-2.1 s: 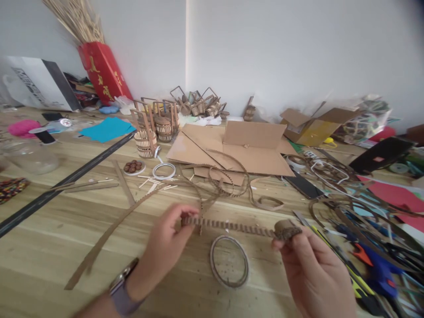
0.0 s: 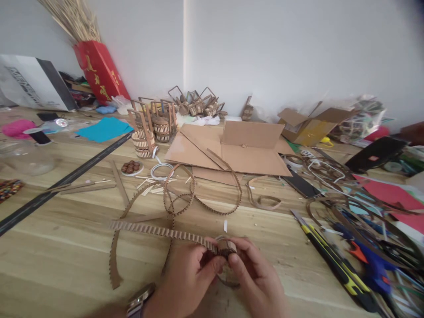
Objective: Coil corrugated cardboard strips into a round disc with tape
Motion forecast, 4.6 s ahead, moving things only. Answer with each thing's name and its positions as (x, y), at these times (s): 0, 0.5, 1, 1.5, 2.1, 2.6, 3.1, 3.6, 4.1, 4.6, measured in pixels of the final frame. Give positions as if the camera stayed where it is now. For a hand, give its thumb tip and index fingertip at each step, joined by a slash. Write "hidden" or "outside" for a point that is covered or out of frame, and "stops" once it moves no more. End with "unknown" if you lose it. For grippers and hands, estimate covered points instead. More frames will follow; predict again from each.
corrugated cardboard strip with coiled end: (226, 251) (226, 248) (225, 248) (222, 254) (224, 255) (224, 258) (221, 246) (223, 247) (217, 257) (216, 257)
left hand: (222, 257)/(222, 269) (223, 250)/(223, 257) (220, 251)/(222, 258) (212, 262)/(215, 274) (213, 260)/(218, 272) (213, 264)/(222, 261) (208, 256)/(217, 256) (218, 260)/(225, 248) (223, 275)/(228, 265) (219, 269)/(228, 263)
right hand: (230, 250)/(222, 244) (231, 248)/(225, 250) (230, 252)/(224, 255) (228, 257)/(223, 264) (231, 258)/(224, 262) (232, 262)/(221, 264) (222, 264)/(220, 254) (231, 263)/(224, 261) (227, 269)/(220, 273) (227, 268)/(218, 270)

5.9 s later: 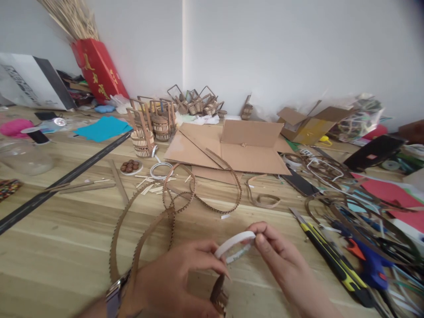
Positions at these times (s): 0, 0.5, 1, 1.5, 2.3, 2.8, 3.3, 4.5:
corrugated cardboard strip with coiled end: (219, 292) (218, 286) (218, 285) (217, 285) (206, 265) (201, 248) (201, 254) (210, 244)
thin white tape roll: (235, 246) (225, 248) (224, 246) (223, 250) (223, 250) (219, 245) (237, 250) (220, 244)
left hand: outside/(235, 289) outside/(229, 282) outside/(229, 286) outside/(229, 281) (213, 291)/(219, 271) (198, 262)/(207, 254) (197, 261)/(218, 265) (218, 256)/(217, 242)
right hand: (254, 234)/(247, 238) (238, 244)/(229, 239) (239, 243)/(234, 242) (235, 247)/(229, 244) (239, 240)/(234, 253) (235, 251)/(232, 253) (242, 230)/(241, 244) (234, 242)/(230, 222)

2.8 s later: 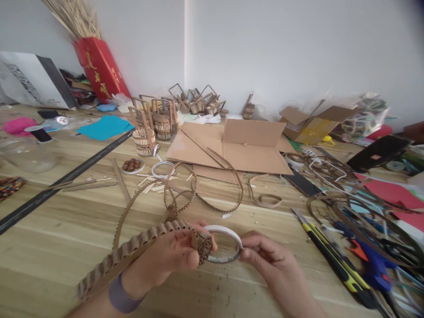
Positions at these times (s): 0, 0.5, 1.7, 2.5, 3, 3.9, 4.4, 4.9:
corrugated cardboard strip with coiled end: (203, 247) (204, 253) (212, 243) (218, 267) (218, 263) (226, 277) (231, 279) (234, 282)
thin white tape roll: (221, 244) (238, 249) (222, 243) (216, 237) (210, 233) (215, 240) (219, 241) (221, 242)
left hand: (201, 261)/(209, 253) (200, 259)/(220, 264) (221, 256)/(219, 241) (240, 307)/(232, 269) (231, 293)/(229, 255) (242, 314)/(234, 271) (247, 308)/(238, 269) (253, 311)/(240, 272)
right hand: (237, 250)/(234, 252) (244, 229)/(243, 244) (236, 242)/(232, 221) (235, 241)/(228, 237) (239, 242)/(233, 227) (238, 246)/(236, 254) (238, 242)/(238, 250) (240, 241)/(240, 248)

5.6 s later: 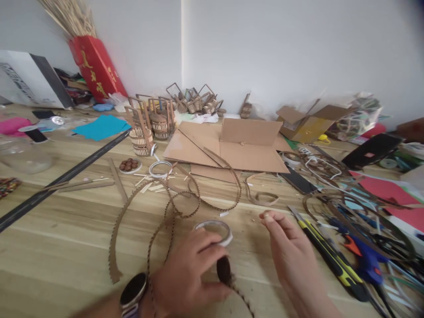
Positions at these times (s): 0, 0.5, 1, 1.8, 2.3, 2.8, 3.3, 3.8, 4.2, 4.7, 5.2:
corrugated cardboard strip with coiled end: (224, 269) (222, 256) (220, 256) (221, 253) (220, 253) (219, 252) (221, 257) (225, 264) (223, 264) (222, 261) (215, 246)
thin white tape roll: (212, 235) (210, 225) stops
small piece of white tape: (262, 216) (245, 242) (233, 257) (232, 253) (228, 249) (226, 246) (226, 249) (228, 254) (229, 257) (229, 259) (221, 243)
left hand: (240, 302)/(230, 262) (234, 275)/(225, 247) (234, 276)/(226, 251) (232, 265)/(225, 243) (232, 269)/(224, 245) (223, 264)/(225, 243) (220, 265)/(226, 248) (223, 265)/(232, 247) (231, 278)/(231, 258) (229, 273)/(227, 257) (213, 256)/(216, 239)
right hand: (264, 214)/(263, 217) (249, 240)/(246, 240) (237, 255)/(236, 256) (233, 253)/(232, 255) (227, 250)/(229, 248) (225, 249)/(225, 245) (227, 255)/(222, 226) (229, 254)/(226, 246) (223, 265)/(217, 251) (222, 272)/(226, 259) (226, 250)/(224, 257)

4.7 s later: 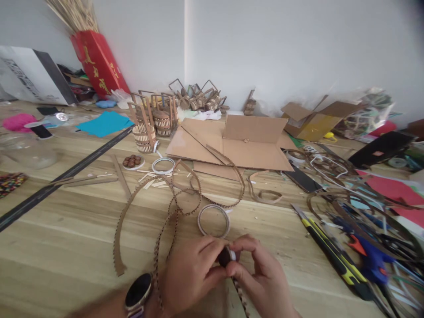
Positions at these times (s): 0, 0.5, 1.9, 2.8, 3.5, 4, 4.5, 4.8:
corrugated cardboard strip with coiled end: (226, 256) (218, 242) stops
small piece of white tape: (233, 254) (224, 239) stops
left hand: (232, 269)/(230, 253) (216, 252)/(219, 235) (213, 255)/(216, 244) (212, 249)/(215, 241) (218, 257)/(223, 246) (219, 256)/(221, 252) (216, 257)/(224, 236) (216, 255)/(221, 247)
right hand: (226, 267)/(229, 254) (230, 246)/(227, 252) (228, 249)/(224, 252) (231, 249)/(228, 258) (233, 251)/(233, 260) (231, 246)/(231, 252) (226, 250)/(228, 252) (227, 245)/(226, 248)

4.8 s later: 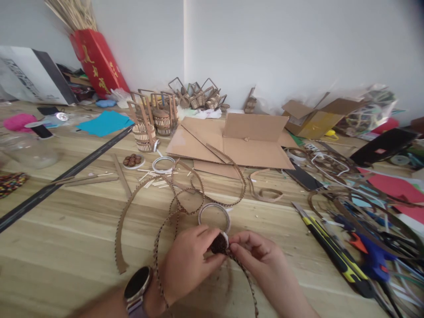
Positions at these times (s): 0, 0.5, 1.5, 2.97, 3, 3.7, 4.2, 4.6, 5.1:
corrugated cardboard strip with coiled end: (219, 243) (220, 245) (221, 246) (220, 244) (220, 244) (222, 250) (222, 251) (221, 248) (224, 249)
small piece of white tape: (225, 238) (225, 239) (225, 239) (225, 238) (225, 238) (231, 249) (254, 232) hidden hidden
left hand: (217, 253)/(221, 245) (215, 252)/(221, 245) (217, 255)/(222, 246) (213, 252)/(217, 245) (213, 253)/(217, 245) (216, 258)/(221, 249) (213, 257)/(221, 249) (214, 254)/(218, 244) (225, 257)/(228, 244)
right hand: (228, 244)/(227, 247) (230, 244)/(227, 248) (233, 245)/(227, 250) (232, 245)/(227, 252) (232, 246)/(227, 252) (238, 246)/(238, 256) (263, 225)/(259, 230) (236, 237)/(233, 233) (230, 249)/(226, 242)

